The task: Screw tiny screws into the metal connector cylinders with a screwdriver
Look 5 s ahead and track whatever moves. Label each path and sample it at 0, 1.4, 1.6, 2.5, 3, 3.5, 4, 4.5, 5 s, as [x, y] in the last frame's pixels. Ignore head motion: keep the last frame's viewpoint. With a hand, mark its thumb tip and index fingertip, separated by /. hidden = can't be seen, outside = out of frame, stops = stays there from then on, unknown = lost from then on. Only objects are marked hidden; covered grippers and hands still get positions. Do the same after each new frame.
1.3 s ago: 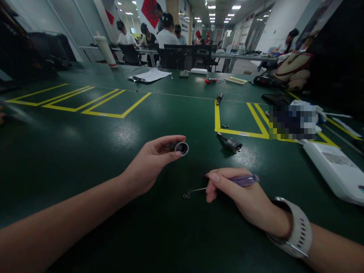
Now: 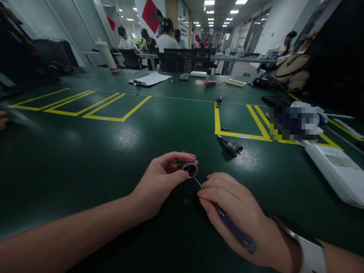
purple-handled screwdriver: [225, 217] [244, 212] [232, 222] [227, 225] [238, 192] [232, 205] [240, 208] [228, 214] [227, 221]
shiny silver connector cylinder: [188, 169] [187, 154] [186, 157] [188, 173] [182, 156] [184, 151] [185, 159] [190, 168] [188, 170]
tiny metal nut: [189, 202] [199, 200] [196, 184] hidden hidden hidden hidden hidden hidden
tiny metal nut: [185, 202] [185, 202] [185, 202] [185, 202] [185, 202] [186, 201] [198, 166] [196, 171] hidden
left hand: [194, 172]/[195, 160] [190, 156]/[189, 144] [191, 161]/[190, 148] [195, 174]/[194, 166] [191, 165]/[186, 148] [188, 154]/[184, 144] [190, 162]/[190, 150] [194, 172]/[197, 160] [194, 171]/[198, 160]
right hand: [206, 205]/[199, 208] [212, 196]/[218, 224] [210, 205]/[212, 221] [207, 208]/[201, 215] [214, 185]/[211, 206] [206, 196]/[209, 222] [216, 193]/[210, 201] [208, 200]/[203, 204] [207, 204]/[201, 207]

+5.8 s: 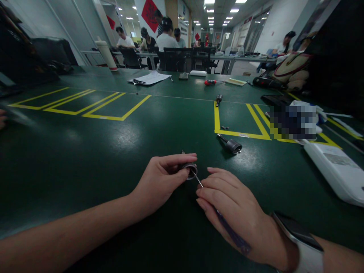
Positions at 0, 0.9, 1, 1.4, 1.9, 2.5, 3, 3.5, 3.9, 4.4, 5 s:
purple-handled screwdriver: [222, 219] [224, 213] [224, 211] [226, 205] [269, 142] [234, 118] [239, 137] [230, 188] [250, 168] [250, 188] [241, 185]
shiny silver connector cylinder: [188, 169] [179, 154] [176, 147] [172, 139] [168, 132] stops
dark metal connector cylinder: [233, 146] [233, 146] [233, 146] [233, 146] [233, 146] [238, 145] [214, 157] [194, 147] [196, 152] [196, 155] [197, 158]
left hand: [193, 170]/[200, 158] [186, 154]/[188, 147] [184, 152]/[184, 141] [182, 146]/[179, 132] [172, 137]/[172, 126] [234, 156]/[240, 139] [209, 162]/[217, 148] [192, 153]/[198, 141] [195, 158]/[201, 145] [195, 162]/[202, 148] [195, 163]/[203, 151]
right hand: [202, 203]/[197, 204] [205, 204]/[198, 206] [204, 202]/[198, 206] [208, 197]/[201, 199] [245, 135]/[239, 130] [228, 119]/[224, 119] [233, 140]/[225, 139] [229, 200]/[211, 183] [238, 170]/[229, 164] [240, 187]/[233, 187] [235, 183]/[226, 181]

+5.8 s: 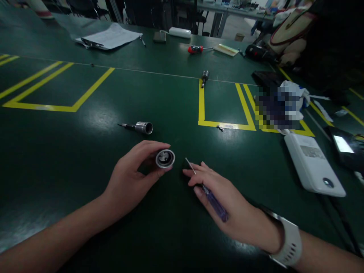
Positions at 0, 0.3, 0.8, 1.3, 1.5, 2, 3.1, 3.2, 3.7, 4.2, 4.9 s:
purple-handled screwdriver: [208, 193] [220, 203] [237, 194] [235, 239] [224, 238] [223, 246] [236, 200] [240, 207] [247, 251] [229, 244] [225, 248]
dark metal connector cylinder: [164, 159] [160, 157] [172, 164] [174, 170] [182, 177] [188, 192] [183, 183] [182, 183] [186, 187] [190, 198] [187, 197]
tiny metal nut: [200, 176] [200, 176] [200, 176] hidden hidden hidden [193, 188] [197, 193] [192, 184] hidden hidden
left hand: [170, 167]/[170, 149] [169, 166]/[167, 145] [175, 177]/[177, 151] [177, 179]/[180, 156] [183, 184]/[185, 161] [187, 185]/[192, 171] [179, 166]/[179, 151] [178, 168]/[180, 151] [185, 182]/[185, 162] [187, 189]/[192, 173] [187, 186]/[194, 169]
right hand: [199, 198]/[187, 189] [203, 206]/[189, 196] [217, 189]/[210, 200] [214, 224]/[199, 220] [208, 225]/[192, 216] [203, 229]/[188, 218] [216, 193]/[209, 204] [216, 199]/[210, 212] [218, 225]/[203, 226] [203, 223]/[193, 215] [202, 228]/[191, 218]

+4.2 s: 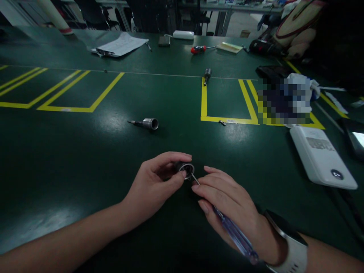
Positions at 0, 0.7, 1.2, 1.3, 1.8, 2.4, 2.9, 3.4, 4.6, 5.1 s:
purple-handled screwdriver: [223, 218] [219, 221] [220, 223] [221, 222] [231, 185] [229, 202] [235, 215] [229, 219] [222, 215] [148, 147]
dark metal connector cylinder: [185, 170] [183, 168] [183, 169] [182, 169] [173, 157] [178, 154] [184, 166] [185, 172] [143, 149] [112, 115]
tiny metal nut: [189, 179] [189, 179] [189, 179] [189, 179] [189, 179] [197, 177] [188, 168] hidden hidden hidden
left hand: [187, 174]/[192, 160] [188, 172]/[193, 156] [188, 172]/[193, 160] [187, 171]/[192, 157] [182, 157]/[180, 144] [183, 157]/[184, 142] [188, 171]/[192, 156] [189, 173]/[195, 164] [146, 148]/[152, 139] [115, 113]/[118, 107]
right hand: [201, 202]/[191, 194] [199, 206]/[189, 196] [200, 206]/[189, 199] [203, 206]/[190, 199] [210, 180]/[202, 188] [208, 192]/[202, 200] [215, 202]/[199, 196] [207, 201]/[193, 198] [203, 203]/[188, 196] [136, 153]/[133, 144]

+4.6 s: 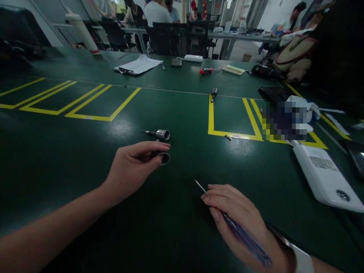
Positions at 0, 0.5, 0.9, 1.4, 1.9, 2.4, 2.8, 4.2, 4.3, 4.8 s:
purple-handled screwdriver: [232, 224] [165, 156] [169, 130] [217, 119] [195, 140] [186, 158] [188, 158] [184, 155] [186, 155] [187, 148]
shiny silver connector cylinder: [160, 134] [160, 134] [165, 126] [214, 118] stops
dark metal connector cylinder: [162, 157] [133, 125] [132, 127] [148, 140] [154, 148] [162, 154] [161, 159] [163, 159] [163, 159] [165, 149]
left hand: [164, 157]/[169, 149] [137, 124]/[139, 119] [141, 130]/[141, 122] [153, 146]/[154, 131] [162, 155]/[154, 144] [165, 154]/[166, 156] [163, 156]/[163, 159] [163, 157]/[165, 161] [164, 156]/[166, 160] [164, 146]/[166, 150]
right hand: [213, 212]/[201, 203] [154, 161]/[152, 152] [170, 131]/[166, 132] [214, 121]/[211, 122] [187, 130]/[177, 138] [175, 156]/[168, 157] [177, 157]/[167, 160] [183, 152]/[174, 155] [182, 153]/[173, 157] [185, 146]/[177, 149]

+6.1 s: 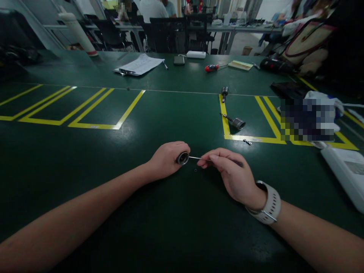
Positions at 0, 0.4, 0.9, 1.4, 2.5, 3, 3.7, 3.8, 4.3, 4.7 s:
purple-handled screwdriver: [214, 161] [212, 160] [212, 160] [217, 159] [216, 166] [217, 161] [217, 159] [215, 159] [218, 159] [223, 158]
right hand: [210, 157]/[201, 161] [209, 155]/[204, 159] [209, 155]/[203, 159] [214, 154]/[209, 161] [204, 164]/[195, 167] [207, 157]/[201, 163] [208, 155]/[202, 162] [210, 154]/[204, 161] [215, 153]/[211, 161] [209, 151]/[212, 162]

